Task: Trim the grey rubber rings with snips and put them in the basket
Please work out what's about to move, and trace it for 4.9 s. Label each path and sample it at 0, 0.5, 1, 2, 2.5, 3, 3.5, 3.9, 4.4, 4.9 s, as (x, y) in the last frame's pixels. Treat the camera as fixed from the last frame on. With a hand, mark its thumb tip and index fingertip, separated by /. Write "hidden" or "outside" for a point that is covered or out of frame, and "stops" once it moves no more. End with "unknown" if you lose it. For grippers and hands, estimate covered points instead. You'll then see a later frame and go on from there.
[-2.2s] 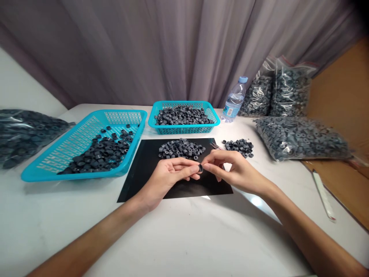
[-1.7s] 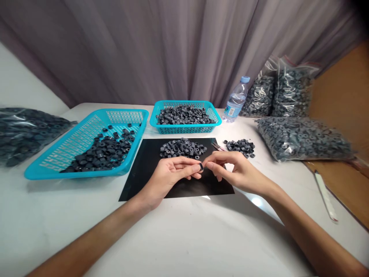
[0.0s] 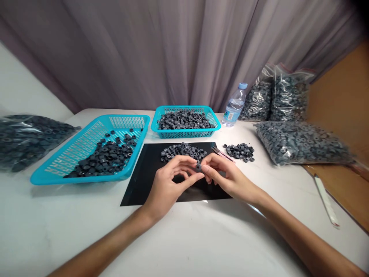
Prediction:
pink-handled metal snips: (222, 154) (222, 154) (222, 154) (222, 154) (220, 151) (210, 154) (206, 160) stops
left hand: (203, 175)/(196, 164) (201, 173)/(201, 164) (201, 171)/(198, 163) (199, 170)/(202, 163) (202, 173)/(204, 166) (196, 167)/(198, 161) (194, 165)/(196, 158) (195, 166)/(198, 160) (195, 166)/(199, 161) (196, 168)/(201, 162)
right hand: (203, 167)/(203, 171) (205, 167)/(205, 169) (203, 168)/(205, 170) (209, 165)/(212, 161) (226, 156)/(222, 158) (216, 162)/(205, 147) (215, 166)/(202, 153) stops

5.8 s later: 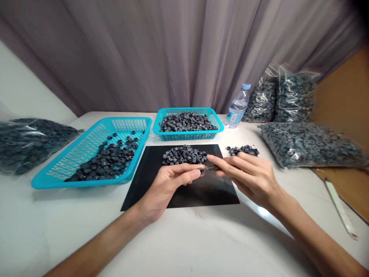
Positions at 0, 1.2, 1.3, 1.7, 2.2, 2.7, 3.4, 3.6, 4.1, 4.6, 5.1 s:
pink-handled metal snips: (213, 168) (213, 169) (213, 169) (214, 167) (220, 149) (212, 157) (215, 160) (212, 163) (212, 163) (215, 163) (210, 175)
grey rubber ring: (202, 172) (203, 174) (203, 174) (201, 172) (201, 170) (197, 165) hidden hidden hidden hidden (197, 175)
left hand: (201, 172)/(204, 164) (201, 173)/(205, 166) (202, 174)/(205, 166) (201, 171)/(204, 166) (200, 171)/(204, 164) (193, 173)/(201, 170) (179, 165)/(182, 159) (198, 185)/(203, 171) (201, 185)/(205, 171) (199, 185)/(196, 172) (199, 177)/(197, 177)
right hand: (221, 170)/(212, 158) (221, 171)/(209, 158) (221, 171)/(210, 158) (223, 170)/(210, 155) (225, 156)/(219, 142) (216, 160)/(213, 153) (210, 163)/(211, 162) (210, 164)/(205, 155) (210, 163)/(205, 161) (207, 163)/(208, 164) (200, 175)/(201, 178)

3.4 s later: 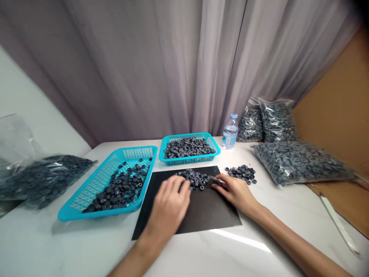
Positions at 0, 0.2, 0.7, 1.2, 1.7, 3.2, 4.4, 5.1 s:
pink-handled metal snips: (219, 181) (216, 184) (216, 184) (219, 184) (215, 197) (219, 192) (187, 170) (196, 166)
grey rubber ring: hidden hidden hidden hidden (203, 198) hidden (200, 208) (200, 208)
left hand: (187, 189)/(189, 183) (205, 208)/(208, 193) (208, 208)/(211, 193) (206, 208)/(203, 194) (205, 199)/(204, 199) (200, 203)/(199, 203) (198, 207)/(199, 199) (202, 213)/(201, 202)
right hand: (214, 184)/(215, 183) (215, 186)/(209, 176) (215, 185)/(210, 182) (212, 185)/(213, 186) (206, 197)/(208, 201) (213, 193)/(217, 198) (190, 167)/(186, 172) (195, 164)/(190, 170)

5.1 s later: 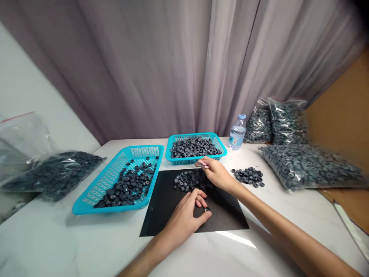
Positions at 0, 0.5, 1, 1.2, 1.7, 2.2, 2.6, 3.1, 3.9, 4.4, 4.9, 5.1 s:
pink-handled metal snips: (202, 165) (228, 195) (229, 195) (230, 186) (233, 181) (238, 184) (241, 187) (241, 188) (235, 190) (236, 196) (229, 202) (230, 202)
grey rubber ring: (206, 210) (206, 210) (206, 210) (206, 210) (206, 210) (215, 198) (215, 198) (217, 199) (217, 202) (215, 203) (212, 205) (211, 204)
left hand: (209, 213)/(208, 202) (211, 213)/(208, 201) (212, 213)/(208, 202) (213, 213)/(210, 202) (211, 214)/(213, 207) (215, 201)/(215, 198) (215, 198)/(218, 196) (217, 200)/(220, 198) (215, 197)/(215, 210) (215, 195)/(215, 211) stops
right hand: (201, 164)/(197, 170) (219, 191)/(214, 199) (223, 189)/(220, 200) (225, 183)/(226, 192) (231, 184)/(228, 187) (224, 181)/(228, 189) (221, 199)/(218, 190) (221, 198)/(219, 194) (220, 194)/(222, 198) (219, 207)/(218, 200) (215, 205)/(219, 205) (215, 204)/(218, 205)

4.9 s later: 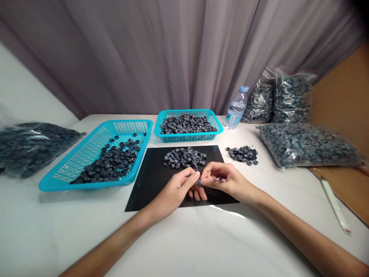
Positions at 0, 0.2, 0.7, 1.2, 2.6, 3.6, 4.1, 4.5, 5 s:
pink-handled metal snips: (218, 179) (219, 179) (218, 174) (217, 173) (221, 175) (224, 173) (224, 175) (225, 171) (223, 171)
grey rubber ring: (199, 182) (198, 181) (200, 171) (200, 171) (202, 167) (194, 164) stops
left hand: (202, 172)/(201, 188) (202, 172)/(201, 186) (195, 163)/(201, 174) (197, 167)/(204, 176) (195, 168)/(200, 169) (197, 167)/(197, 169) (198, 167)/(196, 170) (194, 162)/(196, 167) (186, 154)/(195, 165)
right hand: (202, 183)/(207, 183) (202, 181)/(206, 183) (204, 175)/(204, 174) (203, 173)/(203, 172) (206, 171)/(206, 169) (209, 165)/(207, 166) (209, 166)/(207, 166) (211, 162)/(209, 164) (210, 162)/(208, 164)

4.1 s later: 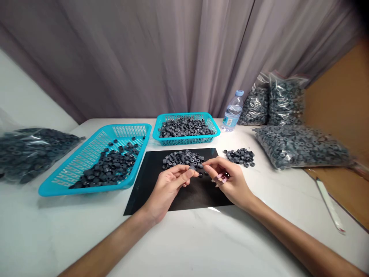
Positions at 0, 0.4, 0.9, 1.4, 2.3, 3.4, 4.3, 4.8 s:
pink-handled metal snips: (221, 178) (222, 174) (220, 174) (220, 174) (210, 180) (208, 181) (214, 176) (221, 166)
grey rubber ring: (192, 168) (192, 168) (193, 167) (168, 162) (122, 152) (124, 154) (195, 177) (193, 171)
grey rubber ring: (201, 175) (201, 175) (201, 175) (201, 175) (201, 176) (200, 176) (200, 170) (199, 167)
left hand: (195, 170)/(194, 173) (191, 166)/(193, 170) (183, 158)/(192, 168) (142, 148)/(132, 147) (127, 145)/(124, 146) (126, 151)/(116, 146) (199, 180)/(195, 173) (193, 172)/(196, 165)
right hand: (206, 169)/(204, 169) (208, 165)/(207, 167) (207, 165)/(206, 167) (207, 165)/(207, 170) (203, 173)/(203, 177) (203, 176)/(202, 178) (201, 179)/(197, 179) (206, 167)/(203, 170)

